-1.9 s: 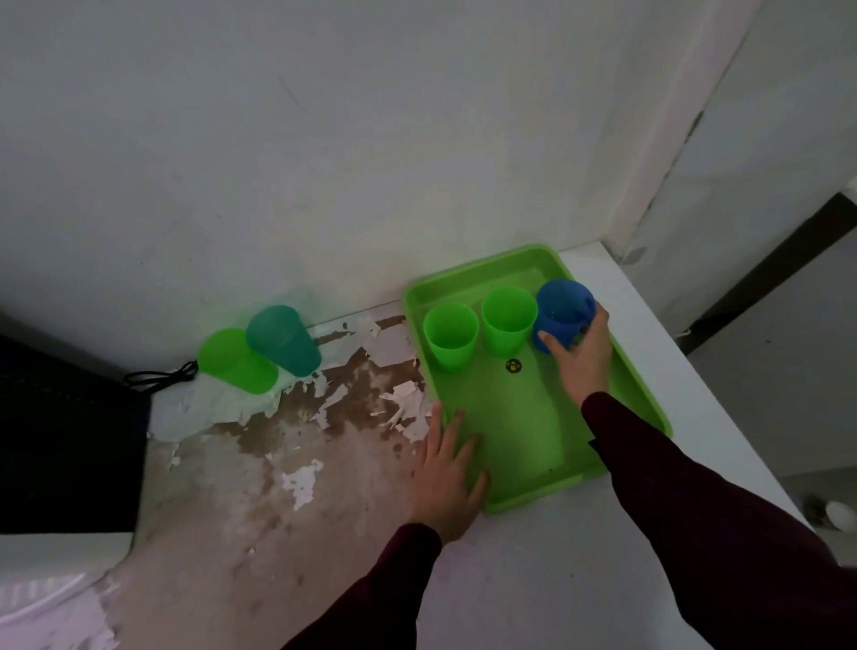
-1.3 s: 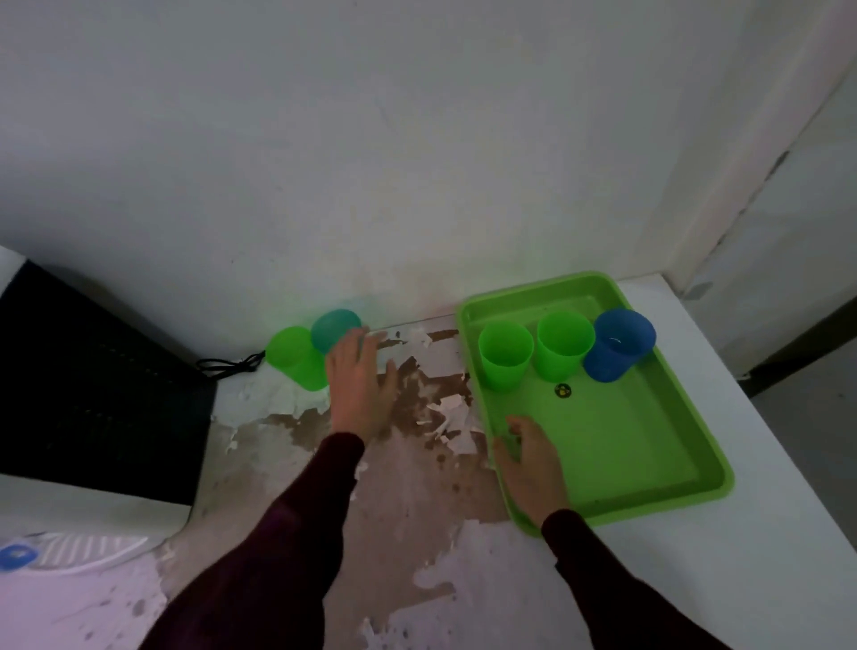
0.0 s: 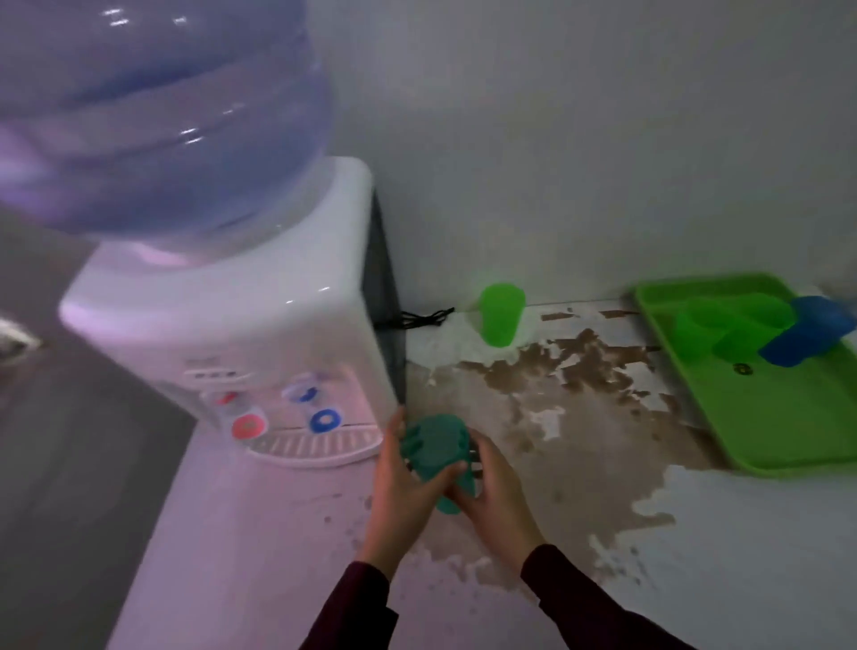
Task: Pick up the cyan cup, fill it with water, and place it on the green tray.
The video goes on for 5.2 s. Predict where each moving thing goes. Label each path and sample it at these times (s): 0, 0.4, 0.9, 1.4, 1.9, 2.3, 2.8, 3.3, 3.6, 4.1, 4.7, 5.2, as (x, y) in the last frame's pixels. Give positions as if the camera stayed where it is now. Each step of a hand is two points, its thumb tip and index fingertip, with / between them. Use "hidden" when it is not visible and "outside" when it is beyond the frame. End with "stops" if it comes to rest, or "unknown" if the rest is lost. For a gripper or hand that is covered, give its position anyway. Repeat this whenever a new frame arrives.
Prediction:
cyan plastic cup: (441, 457) (325, 458) (326, 436) (326, 433) (322, 443) stops
blue dispenser tap lever: (324, 421) (324, 421) (324, 421) (324, 421) (324, 421) (308, 438) (301, 432) stops
left hand: (464, 467)/(409, 411) (340, 448)/(312, 424) (345, 439)/(313, 400) (347, 444)/(311, 398) (317, 416)/(310, 416) (297, 433)/(301, 454) (276, 432)/(295, 446) (276, 433)/(296, 445) (276, 433)/(298, 446) (273, 430)/(297, 442) stops
right hand: (436, 474)/(452, 431) (313, 461)/(328, 423) (320, 447)/(340, 406) (381, 389)/(380, 375) (297, 287)/(292, 259) (295, 285)/(294, 256) (297, 285)/(294, 256) (302, 287)/(297, 256) (296, 285)/(298, 254) stops

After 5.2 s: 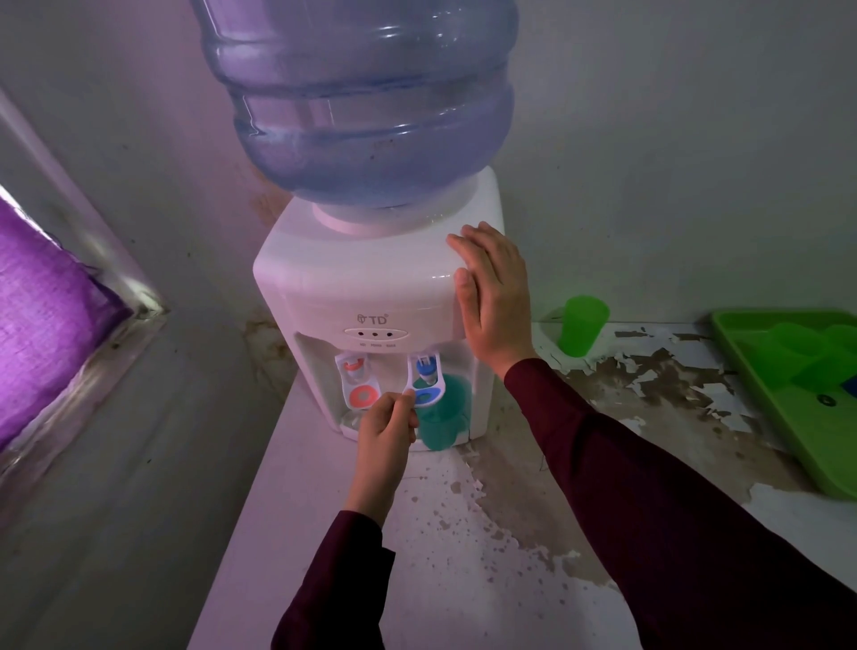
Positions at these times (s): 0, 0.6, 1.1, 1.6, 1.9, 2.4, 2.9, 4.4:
cyan plastic cup: (445, 413) (445, 413) (445, 413) (445, 413) (445, 413) (439, 408) (469, 451) (814, 403)
left hand: (405, 390)/(420, 405) (405, 389)/(422, 406) (409, 385)/(425, 395) (415, 394)/(419, 413) (420, 396)/(425, 405) (462, 423)/(428, 390) (494, 460)/(455, 430) outside/(817, 378)
right hand: (471, 256)/(458, 236) (472, 257)/(459, 237) (471, 257)/(458, 237) (471, 258)/(458, 236) (471, 257)/(458, 236) (471, 261)/(460, 238) (486, 503)/(513, 440) (818, 423)/(835, 403)

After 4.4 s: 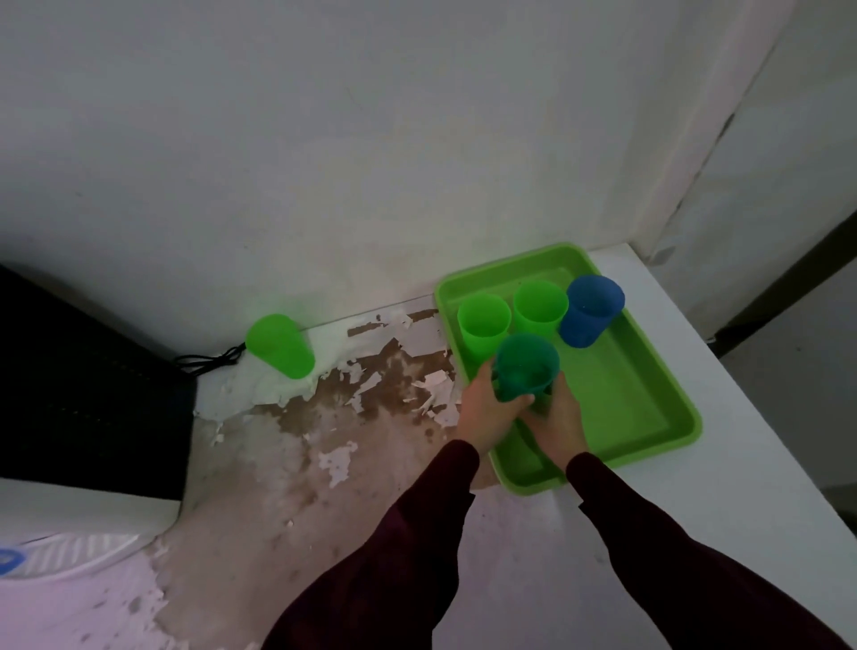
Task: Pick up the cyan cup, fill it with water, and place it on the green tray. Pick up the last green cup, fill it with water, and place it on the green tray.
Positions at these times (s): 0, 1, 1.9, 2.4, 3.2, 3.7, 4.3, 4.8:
green plastic cup: (280, 346) (277, 343) (217, 526) (43, 596) (26, 564) outside stops
blue dispenser tap lever: (8, 560) (8, 560) (8, 560) (8, 560) (8, 560) (8, 560) outside outside
left hand: (534, 397)/(501, 356) (309, 358)/(251, 342) (251, 548)/(203, 511) (63, 604)/(39, 578) (39, 594)/(2, 545) outside outside outside
right hand: (511, 402)/(534, 369) (388, 472)/(386, 446) (228, 574)/(235, 504) (24, 636)/(54, 579) (71, 578)/(81, 543) outside outside outside

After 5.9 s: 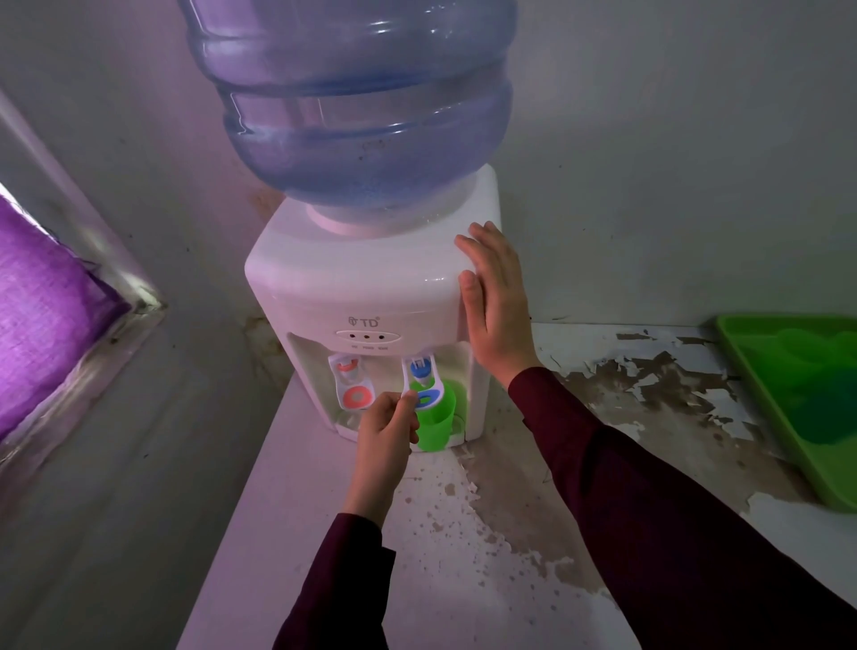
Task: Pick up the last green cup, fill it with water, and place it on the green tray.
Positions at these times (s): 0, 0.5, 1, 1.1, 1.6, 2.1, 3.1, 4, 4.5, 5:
green plastic cup: (435, 417) (435, 417) (435, 417) (435, 417) (435, 417) (435, 417) (435, 417) (434, 411) (471, 457) (655, 445)
left hand: (410, 392)/(418, 409) (412, 395)/(420, 410) (413, 394)/(420, 412) (413, 394)/(421, 411) (412, 394)/(420, 410) (412, 394)/(419, 409) (413, 397)/(418, 412) (454, 426)/(421, 392) (493, 476)/(460, 435) (687, 483)/(647, 417)
right hand: (470, 266)/(460, 242) (470, 268)/(460, 242) (469, 269)/(461, 242) (469, 269)/(461, 242) (468, 269)/(461, 242) (469, 267)/(461, 242) (470, 267)/(462, 241) (472, 282)/(477, 242) (466, 488)/(486, 426) (632, 472)/(661, 434)

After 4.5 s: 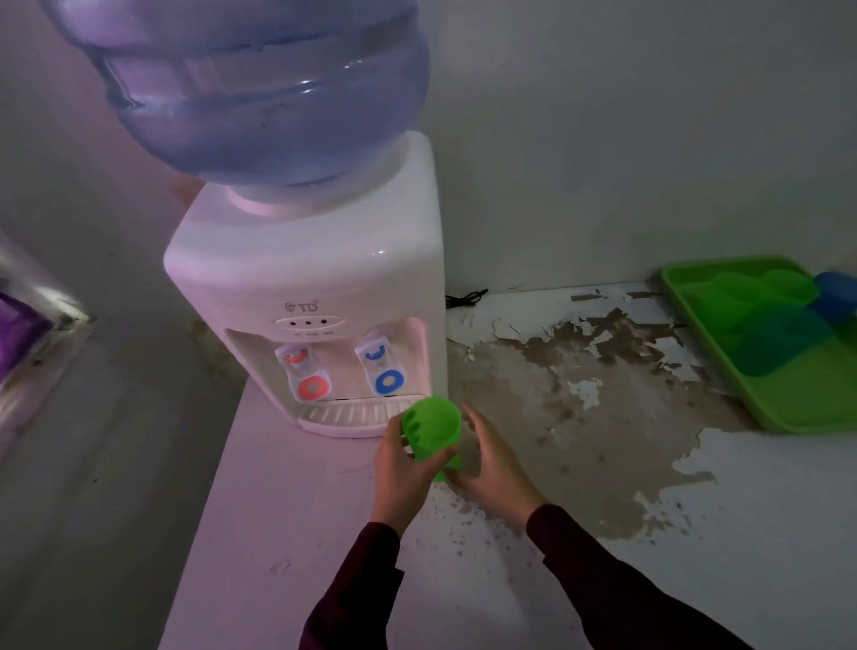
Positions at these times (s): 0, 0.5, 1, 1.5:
green plastic cup: (434, 433) (609, 396) outside outside
left hand: (458, 448)/(422, 413) (638, 428)/(597, 371) outside/(833, 363) outside/(835, 350)
right hand: (431, 464)/(445, 399) (588, 424)/(612, 385) (836, 392)/outside (855, 366)/outside

